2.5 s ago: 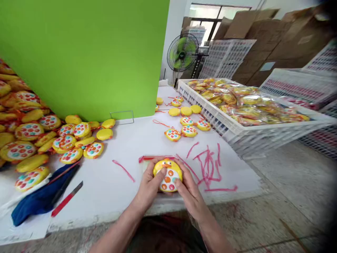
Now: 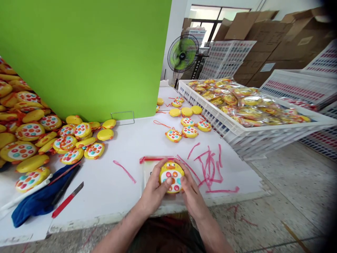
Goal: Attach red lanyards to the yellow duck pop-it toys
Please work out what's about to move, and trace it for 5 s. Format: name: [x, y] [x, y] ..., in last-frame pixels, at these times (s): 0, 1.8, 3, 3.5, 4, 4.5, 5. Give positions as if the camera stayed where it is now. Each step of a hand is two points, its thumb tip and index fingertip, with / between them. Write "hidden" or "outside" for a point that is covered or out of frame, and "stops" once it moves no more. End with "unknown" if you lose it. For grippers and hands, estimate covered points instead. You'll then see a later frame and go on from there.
yellow duck pop-it toy: [172, 176] [171, 169] [176, 164] [244, 156] [241, 170] [188, 171] [173, 179]
right hand: [180, 176]/[176, 160] [161, 180]/[161, 160] [162, 175]/[164, 155] [226, 158]/[238, 145] [233, 169]/[242, 160] [197, 162]/[188, 158] [179, 183]/[176, 162]

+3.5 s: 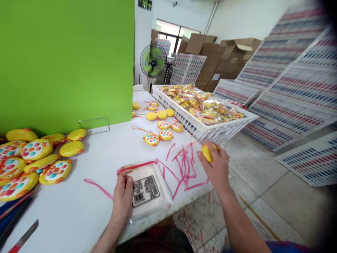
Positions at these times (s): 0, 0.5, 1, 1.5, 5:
yellow duck pop-it toy: [209, 152] [209, 164] [167, 176] [154, 189] hidden
right hand: [197, 156]/[204, 143] [203, 164]/[208, 155] [174, 165]/[166, 162] [159, 191]/[156, 169] unknown

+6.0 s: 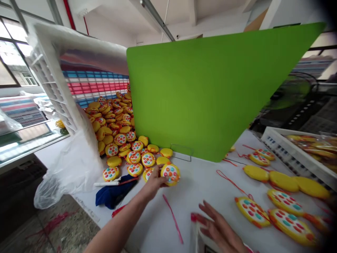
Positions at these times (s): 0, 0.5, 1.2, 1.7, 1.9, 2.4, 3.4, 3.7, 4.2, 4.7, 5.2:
yellow duck pop-it toy: [170, 174] [194, 204] [203, 204] [258, 185] [286, 175] stops
yellow duck pop-it toy: [150, 174] [150, 174] [150, 174] [153, 172] [164, 180] [200, 201] [211, 208] [259, 198] [267, 184] stops
yellow duck pop-it toy: [163, 161] [163, 161] [163, 161] [163, 161] [163, 161] [163, 161] [163, 161] [163, 161] [184, 184] [208, 217] [208, 207]
left hand: [169, 177]/[168, 166] [189, 192]/[186, 185] [205, 202]/[200, 188] [163, 179]/[162, 171] [171, 185]/[174, 179] [198, 205]/[194, 189] [218, 226]/[205, 189] [183, 179]/[181, 164] [183, 182]/[183, 176] [206, 197]/[208, 197] [204, 194]/[201, 187]

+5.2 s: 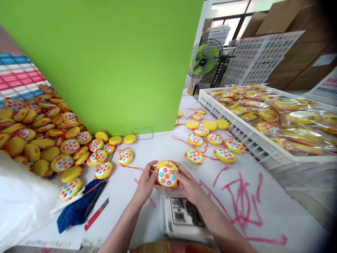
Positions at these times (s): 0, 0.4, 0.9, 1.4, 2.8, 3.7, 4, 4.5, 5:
yellow duck pop-it toy: [167, 174] [167, 176] [165, 177] [185, 159] [211, 153] stops
yellow duck pop-it toy: [125, 157] [125, 157] [125, 157] [125, 157] [167, 173] [170, 176] [167, 175] [170, 169] [200, 136]
left hand: [158, 169]/[158, 162] [170, 185]/[162, 161] [169, 184]/[157, 160] [146, 162]/[141, 151] [173, 184]/[160, 159] [176, 190]/[162, 160] [173, 184]/[161, 161] [158, 163]/[158, 158] [135, 142]/[127, 136]
right hand: [173, 171]/[169, 161] [172, 174]/[167, 163] [173, 171]/[166, 163] [186, 161]/[191, 150] [174, 172]/[167, 168] [172, 172]/[168, 170] [173, 171]/[166, 169] [175, 165]/[174, 163] [193, 159]/[196, 150]

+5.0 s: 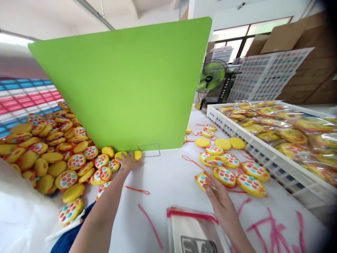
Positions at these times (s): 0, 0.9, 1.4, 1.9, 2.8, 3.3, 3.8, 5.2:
yellow duck pop-it toy: [215, 161] [221, 177] stops
yellow duck pop-it toy: [121, 156] [186, 214] [185, 213] [185, 215] [185, 217] [183, 216] [182, 215] [178, 215]
left hand: [142, 159]/[133, 151] [172, 196]/[173, 187] [187, 221]/[171, 185] [181, 213]/[174, 188] [193, 230]/[174, 190] [179, 213]/[175, 192] [194, 234]/[172, 189] [173, 206]/[174, 196]
right hand: [208, 188]/[210, 176] [193, 201]/[188, 191] [190, 207]/[185, 188] [187, 208]/[182, 192] [189, 210]/[184, 195] [186, 211]/[183, 190] [190, 205]/[182, 194] [182, 215]/[178, 191]

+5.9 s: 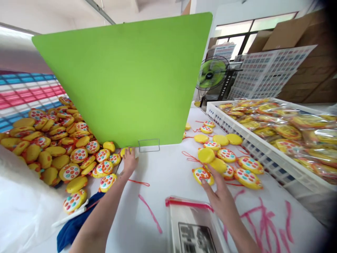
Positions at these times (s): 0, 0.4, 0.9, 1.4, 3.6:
yellow duck pop-it toy: [206, 155] [189, 147] stops
yellow duck pop-it toy: [126, 152] [143, 157] [178, 197] [181, 202] [178, 209]
left hand: [136, 158]/[135, 149] [141, 159]/[140, 154] [172, 190]/[170, 177] [171, 195]/[170, 178] [177, 206]/[170, 179]
right hand: [204, 180]/[208, 166] [187, 188]/[183, 179] [185, 193]/[181, 185] [184, 193]/[180, 182] [186, 198]/[178, 182]

